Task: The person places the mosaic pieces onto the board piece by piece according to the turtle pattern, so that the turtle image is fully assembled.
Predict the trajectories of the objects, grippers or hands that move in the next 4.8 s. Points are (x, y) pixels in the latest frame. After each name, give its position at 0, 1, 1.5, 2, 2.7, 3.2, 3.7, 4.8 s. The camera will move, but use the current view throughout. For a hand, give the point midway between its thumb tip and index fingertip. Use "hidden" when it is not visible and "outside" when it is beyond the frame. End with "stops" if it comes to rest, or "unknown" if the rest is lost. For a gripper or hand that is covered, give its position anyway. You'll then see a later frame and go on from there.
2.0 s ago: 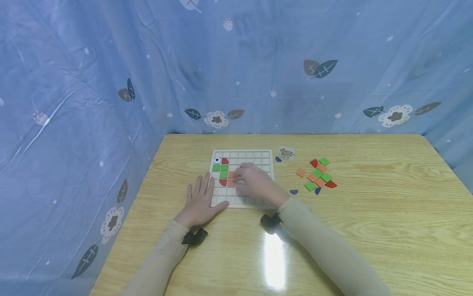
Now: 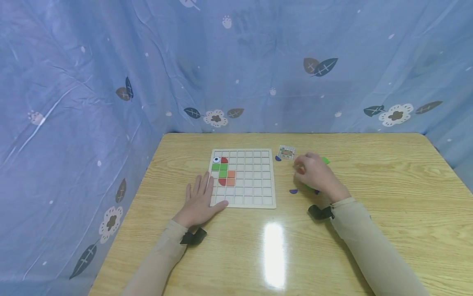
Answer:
orange square tile: (301, 170) (299, 170) (295, 169) (285, 168) (246, 170) (239, 171) stops
right hand: (298, 170) (296, 174) (293, 172) (281, 173) (244, 174) (238, 178) (239, 178) (257, 180)

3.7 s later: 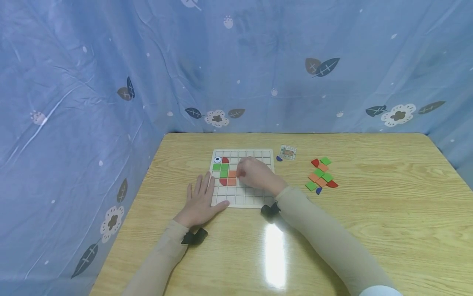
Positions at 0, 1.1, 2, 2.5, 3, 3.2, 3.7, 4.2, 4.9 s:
green square tile: (311, 186) (311, 186) (311, 186) (311, 186) (311, 185) (311, 185) (310, 187) (306, 186) (284, 181)
right hand: (240, 178) (258, 181) (299, 183) (309, 187) (309, 189) (308, 189) (307, 191) (303, 190) (282, 185)

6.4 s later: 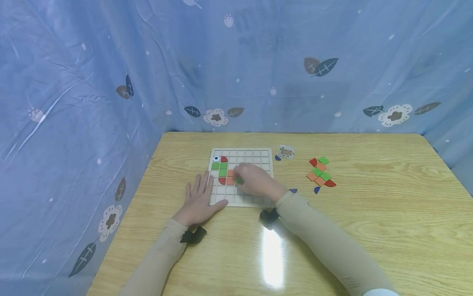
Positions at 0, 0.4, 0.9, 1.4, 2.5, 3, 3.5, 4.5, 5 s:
blue semicircle tile: (293, 191) (293, 191) (293, 191) hidden (291, 188) (306, 179) stops
right hand: (238, 183) (238, 184) (238, 183) (245, 184) (285, 190) (308, 180) (316, 179) (329, 176) (329, 176)

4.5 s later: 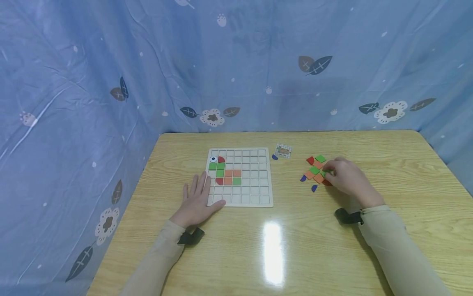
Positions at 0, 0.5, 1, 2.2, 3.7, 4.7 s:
green square tile: (324, 173) (324, 173) (325, 173) (320, 172) (246, 172) (245, 173)
right hand: (326, 174) (326, 174) (323, 174) (315, 176) (246, 176) (253, 175)

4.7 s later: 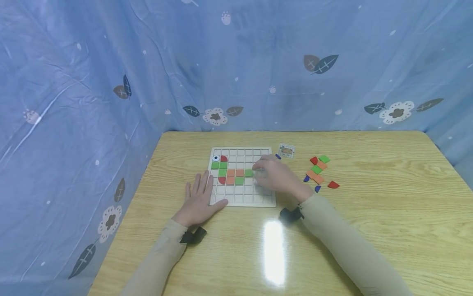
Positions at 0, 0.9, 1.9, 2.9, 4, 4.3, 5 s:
orange square tile: (319, 178) hidden (318, 180) (315, 181) (276, 179) (263, 178) (248, 179)
right hand: (256, 175) (310, 172) (315, 180) (312, 184) (273, 182) (260, 181) (246, 183)

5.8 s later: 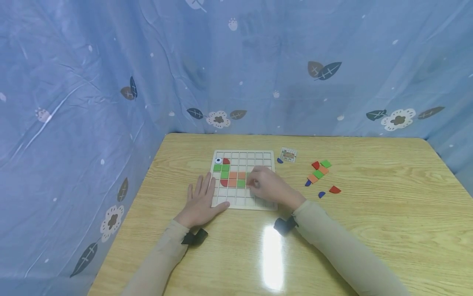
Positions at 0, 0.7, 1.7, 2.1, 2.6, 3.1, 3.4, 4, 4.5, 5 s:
orange square tile: (313, 178) (313, 178) (313, 178) (314, 178) (313, 179) (305, 178) (293, 178) (263, 177) stops
right hand: (250, 188) (273, 184) (311, 175) (313, 181) (313, 184) (306, 180) (294, 181) (263, 181) stops

